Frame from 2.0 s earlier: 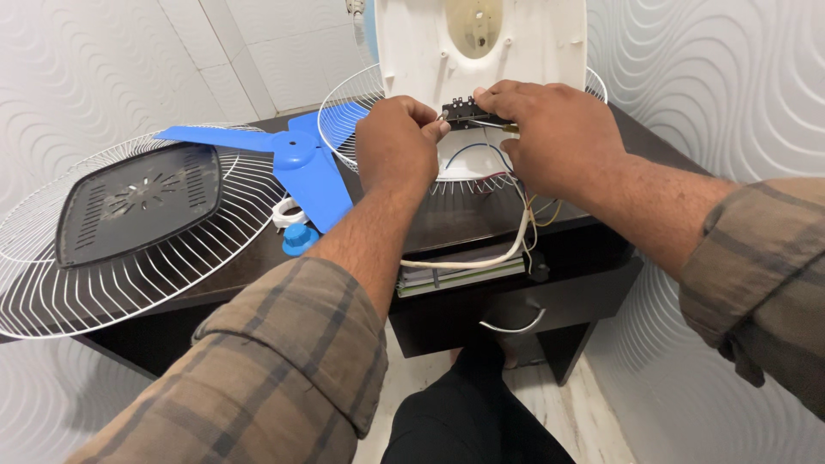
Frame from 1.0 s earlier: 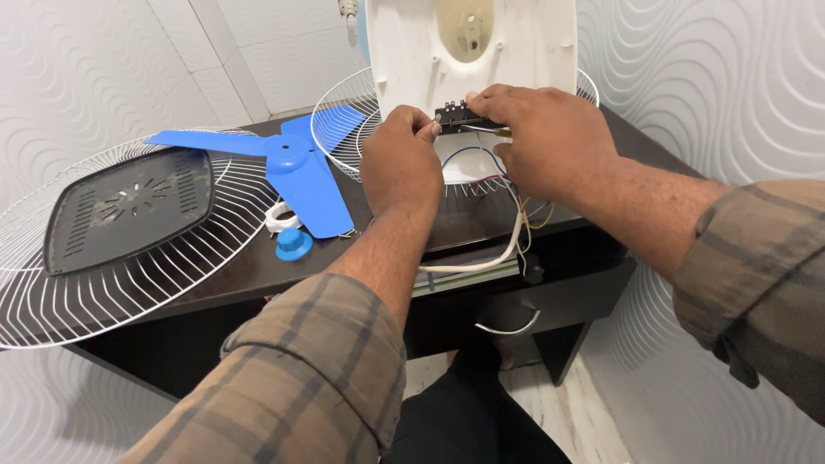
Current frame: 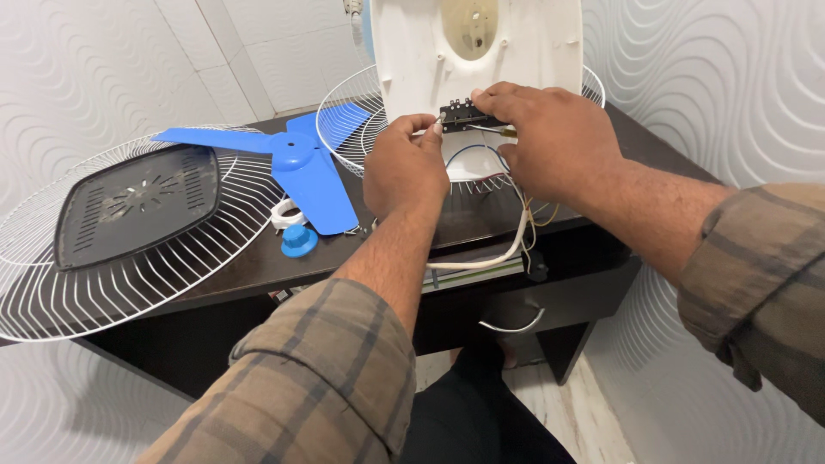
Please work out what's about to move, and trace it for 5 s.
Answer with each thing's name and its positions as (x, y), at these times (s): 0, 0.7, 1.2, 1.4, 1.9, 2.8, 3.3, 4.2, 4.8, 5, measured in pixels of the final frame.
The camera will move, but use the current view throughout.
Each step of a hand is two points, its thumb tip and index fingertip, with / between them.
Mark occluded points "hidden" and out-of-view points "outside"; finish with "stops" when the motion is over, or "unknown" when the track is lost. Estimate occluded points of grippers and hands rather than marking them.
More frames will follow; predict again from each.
yellow-handled screwdriver: (508, 130) (517, 126) (490, 164) (469, 168) (463, 172) (466, 167) (465, 163) stops
right hand: (504, 153)/(479, 103) (512, 133)/(496, 99) (474, 173)/(470, 170) (465, 183)/(449, 163) (462, 162)/(452, 175) (470, 149)/(456, 164) (476, 146)/(453, 161) (462, 150)/(447, 142) (464, 145)/(454, 146) (463, 140)/(450, 148)

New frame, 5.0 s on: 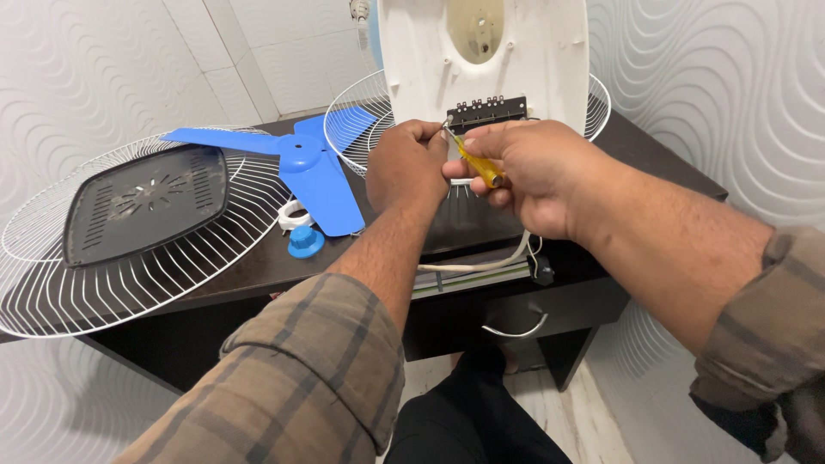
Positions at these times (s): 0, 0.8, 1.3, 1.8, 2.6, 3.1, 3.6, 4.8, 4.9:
yellow-handled screwdriver: (473, 159) (471, 162) (468, 172) (464, 158) (445, 175) (444, 175) (440, 172) (445, 187) (445, 186)
left hand: (443, 134)/(442, 136) (436, 134)/(430, 128) (435, 143)/(436, 176) (474, 177)/(444, 196) (453, 209)/(439, 191) (444, 211)/(446, 190) (437, 183)/(420, 173) (436, 189)/(445, 202) (437, 191)/(447, 203)
right hand: (470, 140)/(456, 148) (472, 144)/(460, 144) (471, 156)/(458, 158) (473, 166)/(454, 169) (452, 155)/(441, 168) (445, 150)/(447, 165) (447, 151)/(445, 157) (444, 159)/(446, 167) (443, 158)/(447, 168)

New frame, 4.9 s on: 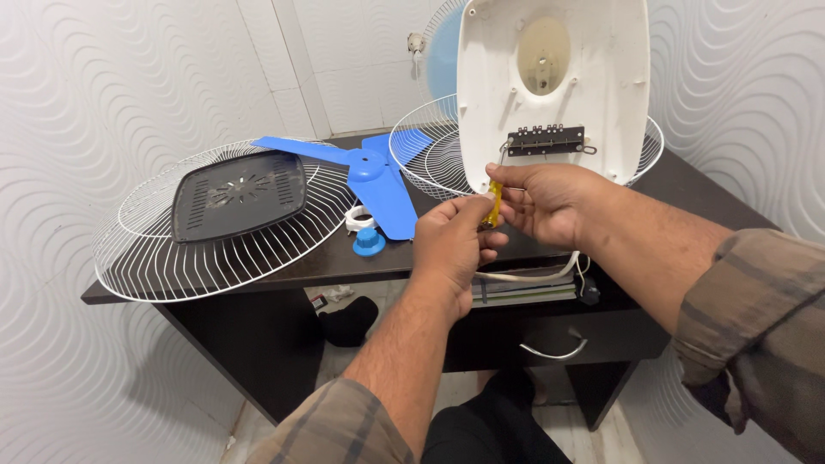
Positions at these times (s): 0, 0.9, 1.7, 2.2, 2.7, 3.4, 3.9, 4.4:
yellow-handled screwdriver: (494, 195) (504, 193) (502, 185) (502, 189) (502, 180) (498, 172) (495, 166) (493, 175)
left hand: (488, 197)/(495, 209) (503, 195)/(507, 207) (501, 182)/(504, 197) (497, 168)/(505, 197) (494, 174)/(494, 185) (512, 166)/(477, 172) (487, 167)/(476, 165) (516, 185)/(468, 166)
right hand: (493, 169)/(495, 179) (500, 164)/(500, 179) (501, 159)/(501, 173) (497, 159)/(501, 173) (503, 154)/(496, 171) (494, 152)/(500, 166) stops

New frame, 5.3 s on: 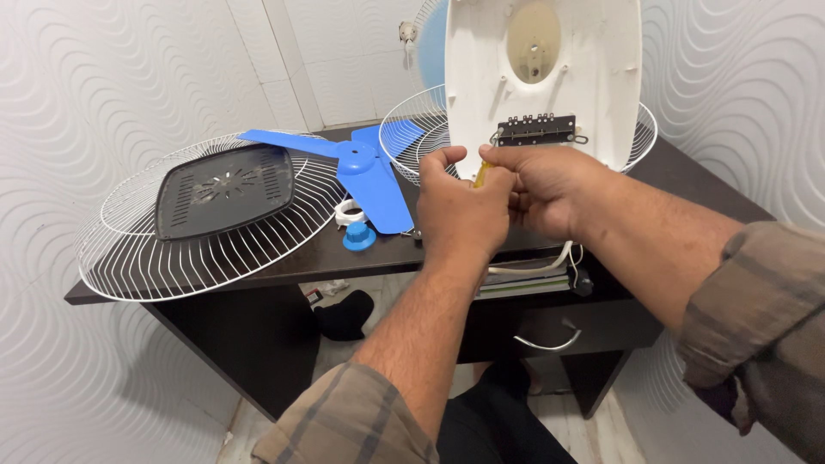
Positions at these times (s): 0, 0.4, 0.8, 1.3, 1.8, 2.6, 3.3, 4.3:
yellow-handled screwdriver: (483, 171) (485, 164) (488, 161) (482, 164) (492, 159) (488, 177) (487, 162) (552, 179)
left hand: (503, 171)/(453, 155) (498, 165)/(457, 162) (489, 169)/(463, 155) (503, 169)/(456, 146) (484, 160)/(464, 158) (513, 170)/(458, 166) (487, 162)/(460, 157) (492, 202)/(489, 209)
right hand: (482, 148)/(482, 166) (496, 153)/(490, 164) (495, 153)/(485, 166) (487, 144)/(486, 163) (497, 151)/(491, 163) (488, 153)/(483, 166) (490, 154)/(474, 166) (553, 157)/(538, 170)

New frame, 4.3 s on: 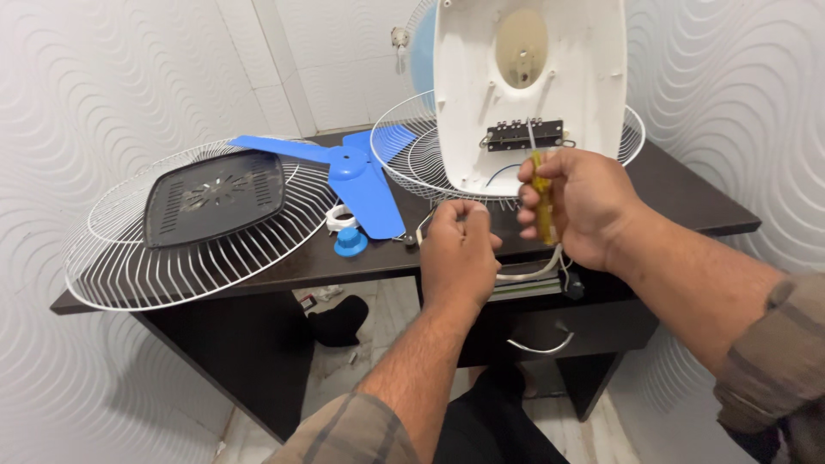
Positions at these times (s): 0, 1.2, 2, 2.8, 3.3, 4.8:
yellow-handled screwdriver: (541, 187) (613, 237) (605, 219) (586, 199) (602, 176) (594, 139)
white cable with coloured wires and black capacitor: (539, 272) (540, 255) (550, 235) (531, 256) (526, 255) (521, 253)
left hand: (483, 210)/(481, 216) (535, 271)/(531, 225) (564, 224)/(560, 215) (521, 200)/(526, 231) (511, 172)/(515, 191) (497, 181)/(488, 181)
right hand: (542, 165)/(528, 178) (582, 222)/(577, 227) (573, 201)/(566, 209) (542, 195)/(538, 197) (545, 190)/(563, 157) (557, 146)/(563, 140)

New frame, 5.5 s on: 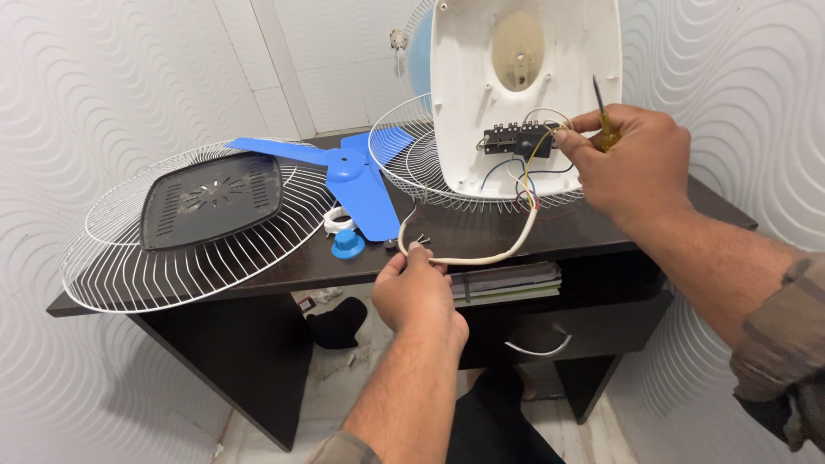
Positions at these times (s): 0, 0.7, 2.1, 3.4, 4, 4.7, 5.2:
yellow-handled screwdriver: (606, 129) (626, 67) (583, 78) (566, 90) (558, 101) (560, 80) (551, 60)
white cable with coloured wires and black capacitor: (509, 253) (498, 220) (511, 166) (522, 169) (532, 164) (534, 165) (540, 161)
left hand: (416, 247)/(415, 251) (412, 220)/(408, 220) (450, 173)/(437, 185) (457, 177)/(471, 175) (475, 167)/(486, 166) (479, 167)/(490, 168) (481, 163)/(491, 172)
right hand: (560, 134)/(571, 132) (567, 67)/(574, 73) (538, 110)/(557, 105) (561, 102)/(560, 82) (578, 112)/(583, 106) (558, 91)/(555, 69) (546, 78)/(554, 58)

